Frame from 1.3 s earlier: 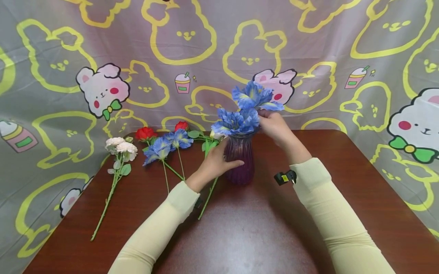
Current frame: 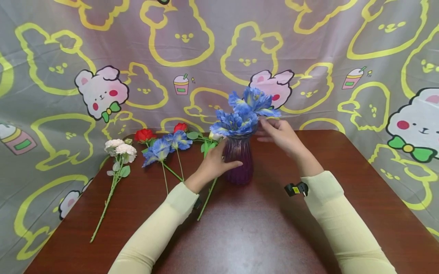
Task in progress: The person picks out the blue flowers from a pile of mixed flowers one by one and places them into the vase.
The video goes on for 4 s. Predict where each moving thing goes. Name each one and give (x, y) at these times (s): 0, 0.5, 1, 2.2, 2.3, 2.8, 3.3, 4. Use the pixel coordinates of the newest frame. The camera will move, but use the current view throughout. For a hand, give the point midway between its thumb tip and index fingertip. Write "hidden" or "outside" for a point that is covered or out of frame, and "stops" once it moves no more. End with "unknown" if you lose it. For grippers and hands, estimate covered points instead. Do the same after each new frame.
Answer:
right hand: (257, 121) (253, 131) (243, 137) stops

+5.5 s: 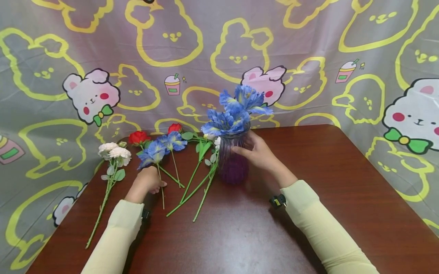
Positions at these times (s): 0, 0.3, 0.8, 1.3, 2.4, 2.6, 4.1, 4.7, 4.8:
blue artificial iris: (153, 153) (153, 153) (154, 151) (153, 143) (165, 116) (170, 112) (243, 115) (256, 116) (256, 116)
left hand: (162, 187) (162, 187) (159, 187) (158, 181) (177, 155) (182, 152) (232, 157) (241, 159) (241, 160)
right hand: (234, 138) (234, 138) (234, 138) (233, 138) (234, 138) (234, 139) (242, 133) (247, 131) (246, 131)

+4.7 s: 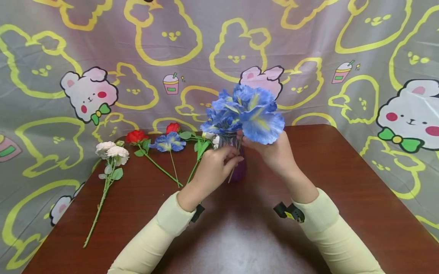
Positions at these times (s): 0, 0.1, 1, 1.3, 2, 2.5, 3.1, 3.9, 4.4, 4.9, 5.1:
blue artificial iris: (255, 115) (255, 115) (267, 114) (274, 110) (318, 89) (340, 77) (337, 70) (294, 88) (280, 97) (271, 101) (266, 102)
left hand: (240, 158) (240, 158) (244, 162) (230, 160) (224, 148) stops
right hand: (246, 130) (245, 130) (251, 132) (257, 127) (289, 105) (304, 92) (302, 81) (271, 97) (260, 106) (255, 108) (254, 110)

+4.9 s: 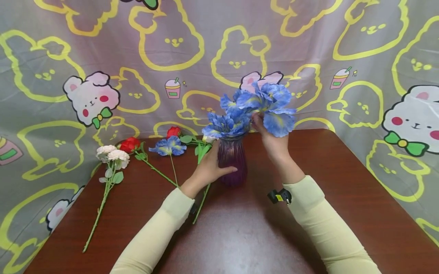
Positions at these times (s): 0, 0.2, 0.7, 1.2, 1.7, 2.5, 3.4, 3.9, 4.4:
blue artificial iris: (271, 105) (267, 107) (262, 105) stops
right hand: (256, 113) (254, 114) (249, 117) (249, 117) (251, 120) (246, 133) (234, 140) stops

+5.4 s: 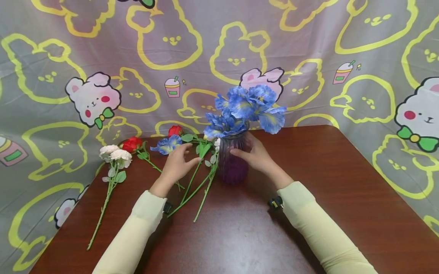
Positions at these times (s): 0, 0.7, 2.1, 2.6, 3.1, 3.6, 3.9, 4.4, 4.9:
blue artificial iris: (169, 145) (169, 145) (171, 146) (171, 145) (167, 139) (167, 132) (170, 126) (174, 117) (174, 108)
left hand: (196, 152) (177, 173) (175, 175) (173, 176) (171, 176) (173, 171) (176, 164) (183, 157) (188, 152)

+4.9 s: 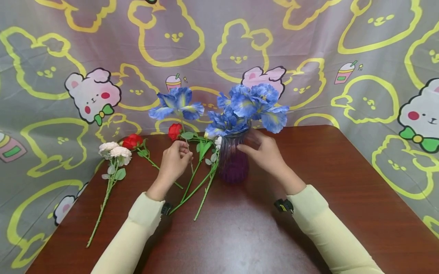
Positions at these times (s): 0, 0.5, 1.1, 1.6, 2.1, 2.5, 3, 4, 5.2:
blue artificial iris: (176, 106) (179, 98) (214, 113) (246, 122) (253, 118) (253, 116) (273, 100) (355, 70) (298, 89)
left hand: (189, 150) (196, 146) (214, 156) (225, 161) (232, 164) (235, 166) (231, 159) (227, 146) (229, 146)
right hand: (240, 138) (244, 139) (233, 141) (232, 143) (236, 143) (239, 143) (256, 128) (306, 92) (267, 106)

